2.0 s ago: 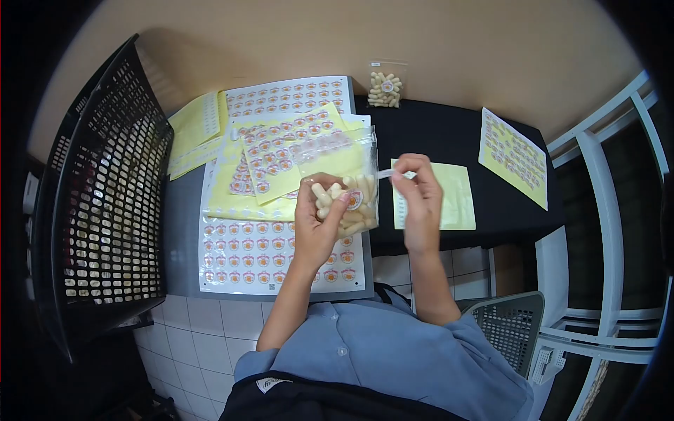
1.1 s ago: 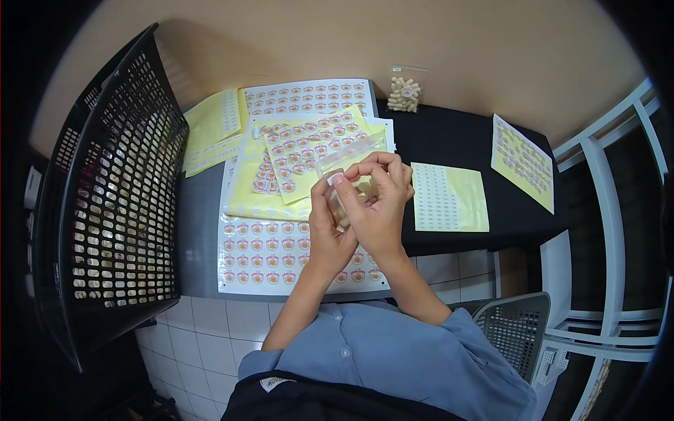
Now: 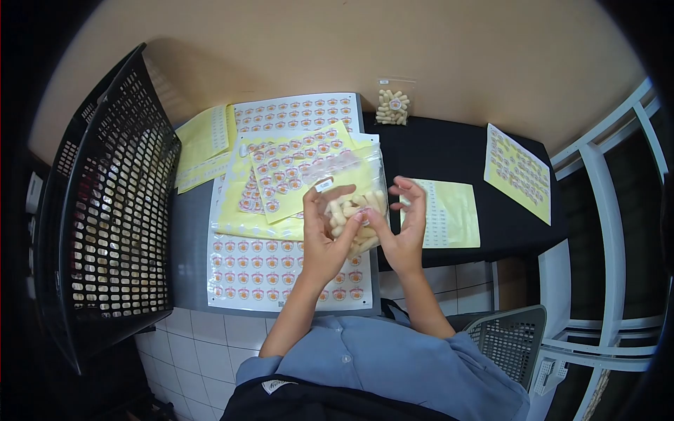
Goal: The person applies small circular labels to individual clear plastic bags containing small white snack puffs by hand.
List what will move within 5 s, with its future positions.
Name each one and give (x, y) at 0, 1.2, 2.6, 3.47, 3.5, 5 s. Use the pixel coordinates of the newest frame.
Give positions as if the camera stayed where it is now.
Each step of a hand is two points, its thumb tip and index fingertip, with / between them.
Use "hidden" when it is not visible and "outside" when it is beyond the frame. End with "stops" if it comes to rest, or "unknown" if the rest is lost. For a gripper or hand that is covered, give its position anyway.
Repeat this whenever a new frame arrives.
clear bag of white snack puffs: (349, 202) (392, 112) hidden hidden hidden (375, 115)
clear bag of white snack puffs: hidden hidden (106, 201) (74, 138) (66, 130) (298, 232)
small white rectangular label: (324, 185) (382, 94) hidden hidden hidden hidden
left hand: (357, 215)/(327, 180) (266, 238)/(240, 223) (128, 386)/(126, 384) (126, 385)/(124, 378) (126, 386)/(124, 376) (300, 215)/(287, 190)
right hand: (369, 212)/(395, 188) (396, 124)/(406, 119) (100, 198)/(100, 182) (64, 115)/(65, 116) (60, 106)/(61, 105) (326, 205)/(331, 201)

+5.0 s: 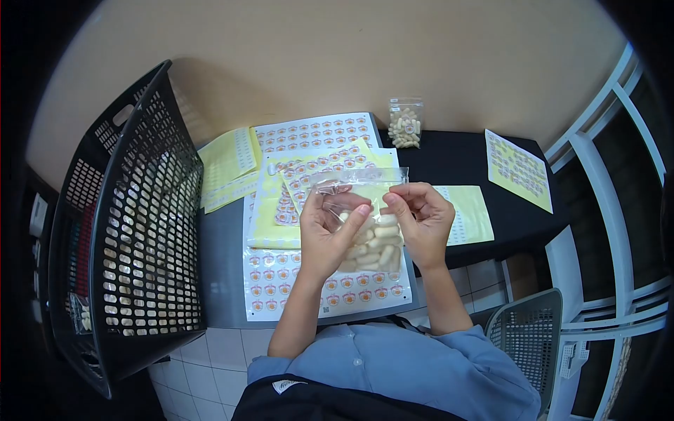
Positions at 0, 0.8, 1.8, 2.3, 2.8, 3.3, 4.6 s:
clear bag of white snack puffs: (363, 223) (380, 220) (379, 220) (368, 220) (355, 225) (351, 210) (280, 190)
left hand: (365, 209)/(350, 189) (375, 203)/(355, 178) (379, 203)/(330, 152) (356, 205)/(298, 160) (344, 211)/(304, 171) (349, 209)/(316, 166) (265, 186)/(283, 183)
right hand: (387, 198)/(390, 194) (391, 204)/(394, 197) (393, 204)/(393, 201) (389, 201)/(385, 200) (368, 209)/(375, 185) (367, 193)/(373, 184) (311, 217)/(313, 214)

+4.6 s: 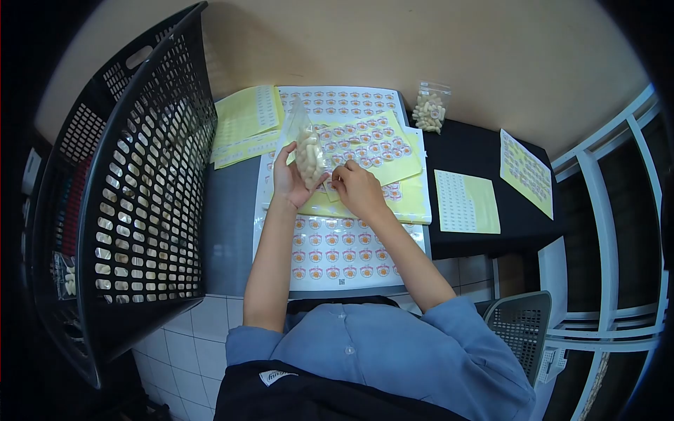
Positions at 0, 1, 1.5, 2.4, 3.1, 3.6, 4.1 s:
clear bag of white snack puffs: (309, 151) (360, 157) (370, 156) (393, 162) (427, 159) (466, 140) (434, 115)
round pink and orange sticker: hidden (371, 164) (377, 165) (393, 171) (427, 172) (464, 146) (434, 123)
left hand: (293, 144)/(312, 144) (371, 179)/(358, 151) (381, 181)/(365, 152) (394, 170)/(381, 150) (425, 161)/(419, 154) (413, 169)/(398, 149) (360, 181)/(346, 165)
right hand: (337, 183)/(339, 180) (383, 161)/(387, 157) (388, 162)/(392, 160) (402, 165)/(428, 133) (435, 172)/(461, 139) (464, 154)/(467, 146) (436, 130)/(441, 125)

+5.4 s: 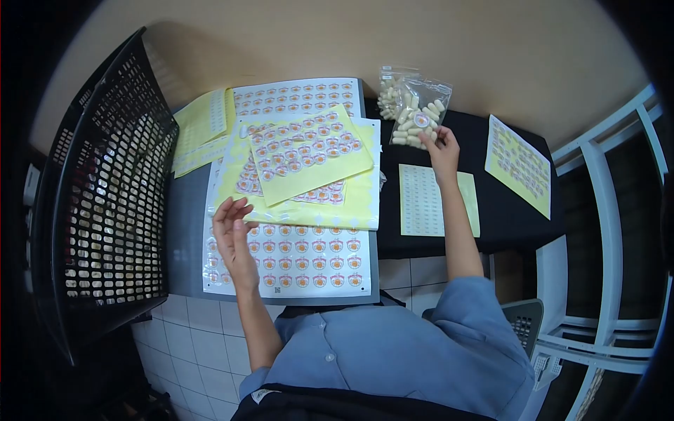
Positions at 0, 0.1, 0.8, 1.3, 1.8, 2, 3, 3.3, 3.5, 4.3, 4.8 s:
clear bag of white snack puffs: (420, 115) (412, 135) (379, 202) (369, 203) (358, 204) (357, 205) (329, 199) (340, 196) (336, 192) (402, 111) (399, 103)
round pink and orange sticker: (421, 120) (417, 142) (384, 218) (375, 218) (366, 218) (364, 223) (352, 215) (349, 213) (346, 211) (401, 120) (400, 113)
small white rectangular label: hidden hidden hidden hidden (456, 191) (385, 188) (311, 191) (322, 186) (301, 176) hidden hidden
left hand: (237, 219)/(233, 197) (271, 213)/(265, 187) (385, 223)/(372, 193) unknown
right hand: (419, 134)/(427, 130) (415, 160)/(421, 151) (444, 204)/(453, 192) (446, 203)/(451, 197) (455, 191)/(456, 192) (393, 192)/(396, 189) (320, 191)/(341, 183) (325, 195)/(355, 172) (352, 200)/(379, 163) (404, 125)/(412, 115) (402, 118)/(414, 105)

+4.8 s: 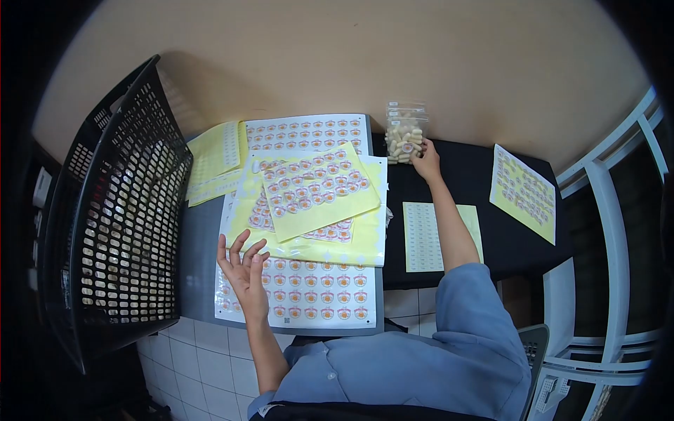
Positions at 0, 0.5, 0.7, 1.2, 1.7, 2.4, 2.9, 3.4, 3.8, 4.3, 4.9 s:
clear bag of white snack puffs: hidden (78, 292) (78, 292) (78, 292) (79, 294) hidden (139, 190) (286, 218) (303, 223) (308, 245) (318, 254)
left hand: (256, 255)/(223, 234) (210, 317)/(202, 288) (179, 352)/(172, 325) (157, 383)/(146, 371) (157, 384)/(148, 376) (176, 381)/(167, 359) (193, 306)/(188, 270) (300, 245)/(288, 209) (319, 251)/(305, 212) (297, 222)/(299, 209) (311, 228)/(307, 221)
right hand: (408, 154)/(420, 140) (408, 96)/(424, 87) (228, 19)/(229, 1) (55, 261)/(55, 268) (80, 293)/(82, 271) unknown

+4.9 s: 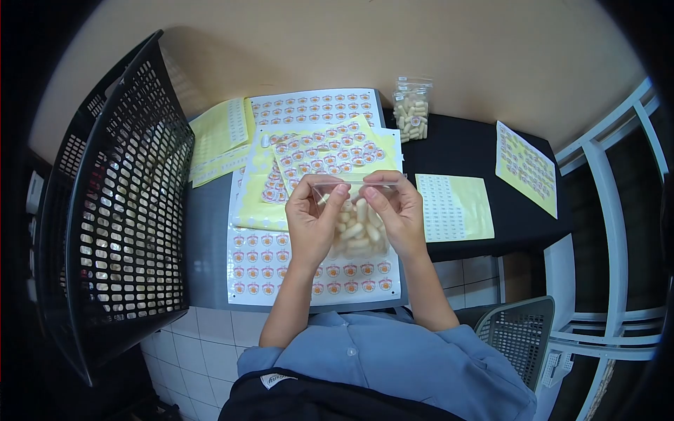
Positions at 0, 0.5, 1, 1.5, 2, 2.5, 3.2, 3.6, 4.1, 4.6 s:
clear bag of white snack puffs: (356, 217) (366, 220) (378, 221) (387, 220) (396, 215) (399, 211) (362, 215) (363, 215) (373, 221) (378, 226)
left hand: (346, 191)/(341, 183) (364, 202)/(364, 196) (374, 201)/(373, 196) (384, 201)/(381, 193) (400, 201)/(375, 162) (400, 196)/(372, 157) (347, 194)/(346, 195) (358, 203)/(353, 195) (369, 207)/(365, 201) (373, 221)/(373, 214)
right hand: (367, 192)/(365, 183) (375, 202)/(376, 196) (386, 202)/(388, 199) (403, 199)/(401, 196) (413, 198)/(411, 197) (428, 191)/(424, 188) (380, 203)/(386, 194) (376, 199)/(381, 200) (385, 206)/(391, 204) (389, 221)/(394, 221)

